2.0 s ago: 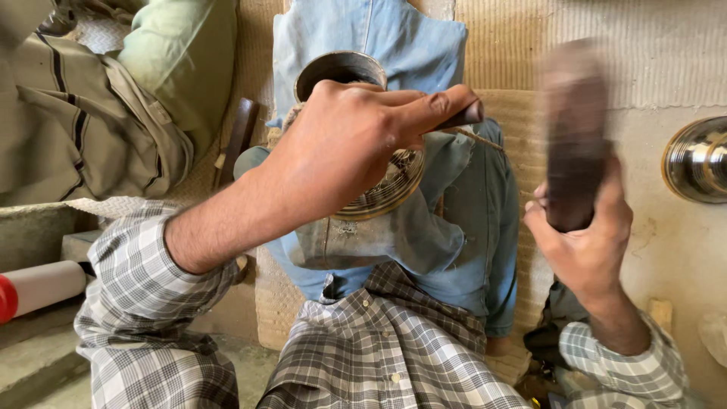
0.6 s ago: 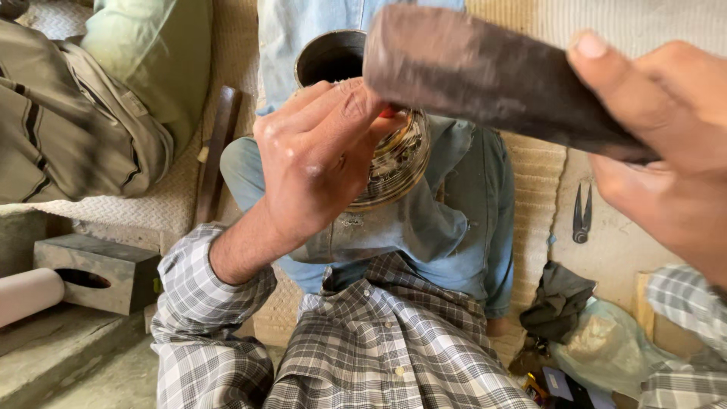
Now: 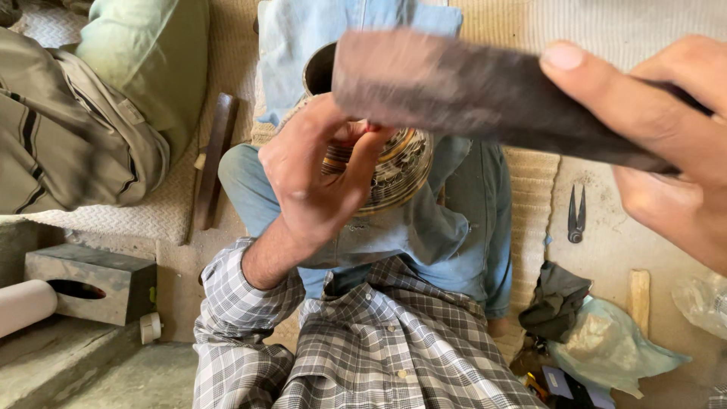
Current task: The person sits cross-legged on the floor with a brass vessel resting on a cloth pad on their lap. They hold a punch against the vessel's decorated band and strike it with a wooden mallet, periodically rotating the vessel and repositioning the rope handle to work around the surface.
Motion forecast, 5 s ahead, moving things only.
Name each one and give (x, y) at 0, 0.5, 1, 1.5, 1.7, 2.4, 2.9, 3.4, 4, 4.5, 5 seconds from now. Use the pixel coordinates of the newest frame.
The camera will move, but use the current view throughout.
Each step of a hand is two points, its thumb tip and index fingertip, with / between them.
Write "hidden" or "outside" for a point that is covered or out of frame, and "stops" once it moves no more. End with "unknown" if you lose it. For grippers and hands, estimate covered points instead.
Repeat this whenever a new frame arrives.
dark wooden mallet: (505, 100) (570, 121) (538, 166) (607, 232) (583, 198) (504, 136) (477, 146) (549, 160) (565, 209) (623, 272) (613, 199)
metal punch with red band: (370, 126) (457, 119) (473, 149) (459, 172) (451, 172) (351, 174) (375, 179) (403, 184) (447, 209) (440, 211) (409, 187)
left hand: (380, 122)/(363, 95) (394, 127)/(445, 101) (392, 127)/(486, 116) (401, 151)/(469, 144) (382, 156)/(453, 147) (351, 169)/(345, 158) (343, 180)/(299, 159) (376, 181)/(408, 159) (391, 193)/(463, 184) (384, 188)/(449, 183) (360, 183)/(400, 170)
right hand: (597, 139)/(592, 75) (584, 169)/(634, 113) (526, 204)/(593, 177) (544, 218)/(666, 206) (529, 207)/(564, 200) (582, 184)/(573, 161) (580, 190)/(578, 141) (595, 222)/(610, 175) (526, 237)/(595, 221) (562, 250)/(691, 261) (567, 222)/(625, 189)

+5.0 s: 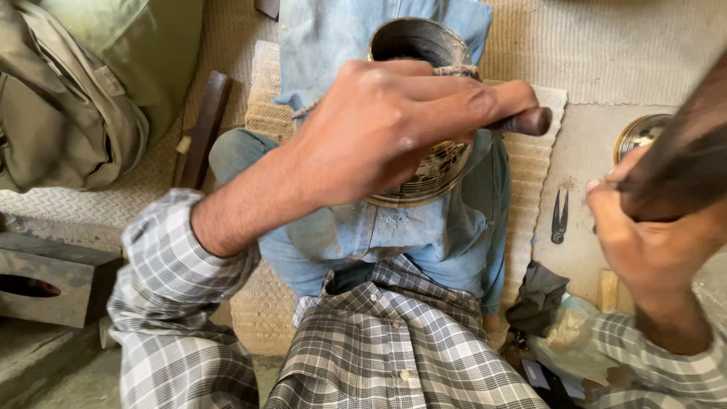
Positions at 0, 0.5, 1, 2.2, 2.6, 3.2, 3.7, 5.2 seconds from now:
dark wooden mallet: (682, 153) (660, 53) (544, 39) (600, 280) outside (669, 176) (648, 203) (616, 78)
metal punch with red band: (517, 123) (447, 96) (381, 107) (468, 110) (517, 125) (551, 157) (555, 159) (458, 105)
left hand: (445, 125)/(520, 99) (427, 116)/(443, 66) (405, 115)/(369, 88) (456, 139)/(483, 74) (480, 148)/(540, 94) (494, 157)/(587, 127) (513, 170)/(617, 136) (449, 127)/(464, 62)
right hand: (618, 183)/(710, 138) (652, 148)/(658, 78) (703, 105)/(630, 14) (525, 233)/(607, 218) (631, 243)/outside (614, 228)/(723, 212) (570, 231)/(667, 211) (697, 158)/outside

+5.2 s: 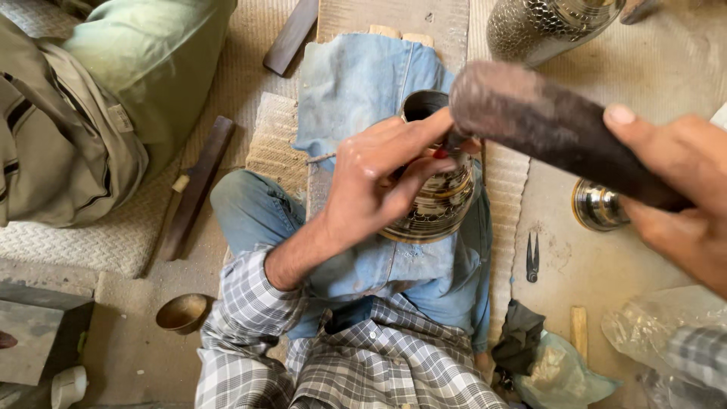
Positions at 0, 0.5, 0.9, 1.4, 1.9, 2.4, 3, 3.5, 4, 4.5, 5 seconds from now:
dark wooden mallet: (562, 131) (533, 92) (618, 86) (684, 232) (643, 267) (631, 229) (564, 193) (612, 79) (618, 143) (608, 207) (663, 219)
metal punch with red band: (450, 144) (413, 136) (442, 122) (482, 157) (482, 200) (464, 189) (437, 172) (402, 131) (423, 161) (437, 170) (428, 174)
left hand: (442, 161)/(456, 113) (427, 148)/(409, 118) (438, 151)/(442, 101) (459, 166)/(495, 132) (442, 201)/(507, 187) (426, 177)/(493, 167) (403, 173)/(456, 148) (404, 162)/(400, 108) (408, 176)/(425, 137) (391, 172)/(448, 146) (382, 165)/(425, 152)
right hand: (625, 191)/(647, 119) (622, 137)/(583, 77) (649, 148)/(653, 88) (637, 219)/(672, 193) (575, 242)/(665, 230) (582, 244)/(666, 242) (597, 229)/(607, 229) (594, 158)/(603, 136) (604, 215)/(620, 182) (596, 234)/(644, 204) (616, 230)/(616, 214)

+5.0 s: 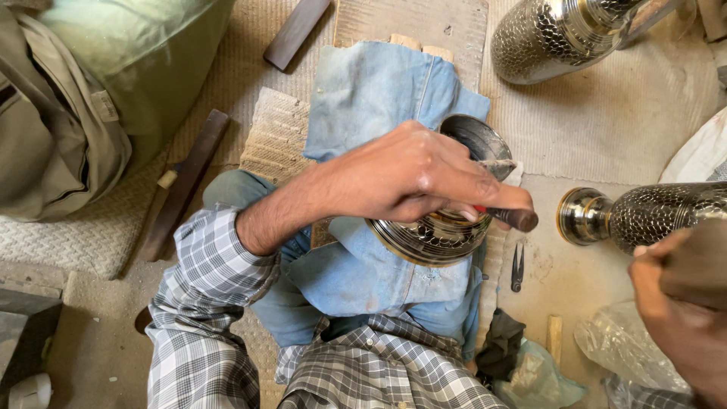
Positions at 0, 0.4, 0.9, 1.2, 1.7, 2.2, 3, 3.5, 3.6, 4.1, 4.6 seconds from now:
dark wooden mallet: (701, 267) (640, 137) (621, 170) (647, 220) (625, 236) (682, 220) (608, 204) (647, 196) (622, 195) (643, 224) (639, 225)
metal punch with red band: (507, 216) (476, 172) (455, 194) (529, 220) (549, 217) (569, 213) (603, 221) (553, 208) (535, 217) hidden hidden
left hand: (450, 198)/(512, 196) (465, 195)/(491, 148) (475, 206)/(463, 182) (512, 220)/(536, 211) (515, 217)/(526, 210) (541, 214)/(589, 205) (558, 217)/(631, 203) (534, 206)/(572, 199) (521, 208)/(550, 206) (493, 202)/(512, 197) (516, 212)/(552, 207)
right hand: (647, 269)/(659, 259) (628, 207)/(643, 151) (632, 214)/(697, 148) (665, 253)/outside (670, 259)/(700, 252) (672, 247)/outside (626, 236)/(667, 219) (654, 234)/(697, 202) (661, 238)/(695, 203) (690, 260)/(724, 231) (681, 251)/(713, 216)

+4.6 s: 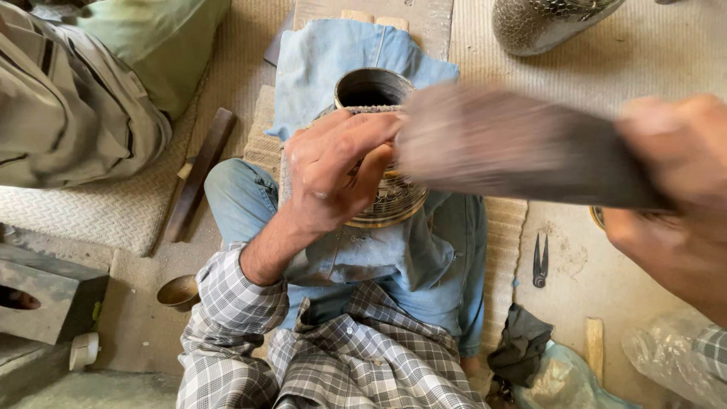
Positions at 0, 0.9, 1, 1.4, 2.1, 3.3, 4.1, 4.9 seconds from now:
dark wooden mallet: (534, 150) (632, 145) (523, 149) (545, 121) (523, 112) (548, 165) (481, 124) (492, 123)
metal punch with red band: hidden (443, 146) (427, 144) (365, 135) (338, 127) (400, 147) hidden hidden
left hand: (389, 144)/(392, 124) (389, 151)/(431, 122) (392, 144)/(418, 114) (363, 136)/(352, 114) (351, 128)/(318, 105) (351, 141)/(400, 116) (338, 130)/(313, 95) (328, 118)/(305, 85)
right hand: (603, 183)/(589, 119) (575, 175)/(587, 165) (579, 181)/(584, 143) (597, 165)/(593, 158) (588, 184)/(543, 119) (596, 206)/(608, 176) (591, 157)/(553, 106) (622, 147)/(553, 100)

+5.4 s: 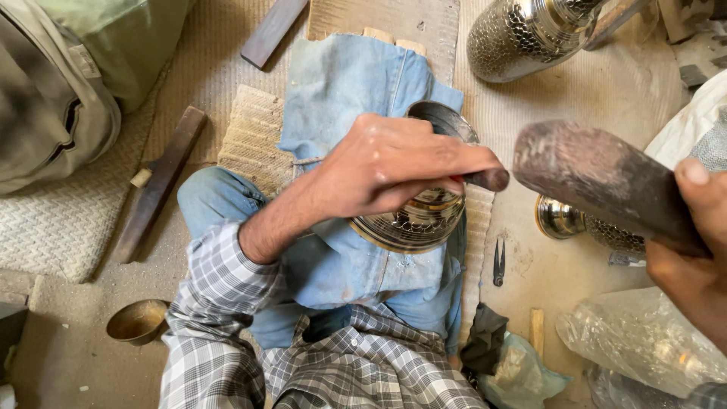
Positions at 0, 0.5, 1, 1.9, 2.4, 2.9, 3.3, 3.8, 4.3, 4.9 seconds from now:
dark wooden mallet: (613, 184) (608, 232) (619, 116) (479, 290) (486, 346) stops
metal punch with red band: (482, 178) (493, 208) (430, 154) (277, 158) (321, 167) (307, 165) (316, 169) (310, 165) (330, 172) (335, 192)
engraved brass vessel with rope: (413, 187) (413, 187) (413, 187) (413, 187) (408, 193) (401, 191) (401, 192) (399, 192) (410, 197) (410, 198)
left hand: (451, 187)/(489, 157) (419, 189)/(501, 183) (427, 167)/(431, 134) (287, 165)/(284, 140) (358, 225)/(355, 140) (349, 231)/(339, 146) (351, 232)/(341, 150) (349, 219)/(335, 153) (374, 214)/(369, 150) (383, 240)/(373, 143)
right hand: (674, 217)/(674, 195) (645, 261)/(659, 228) (627, 202)/(629, 138) (466, 288)/(467, 267) (465, 270)/(525, 203) (461, 243)/(475, 148) (442, 248)/(476, 156) (442, 249)/(473, 156) (458, 228)/(475, 153) (424, 268)/(486, 139)

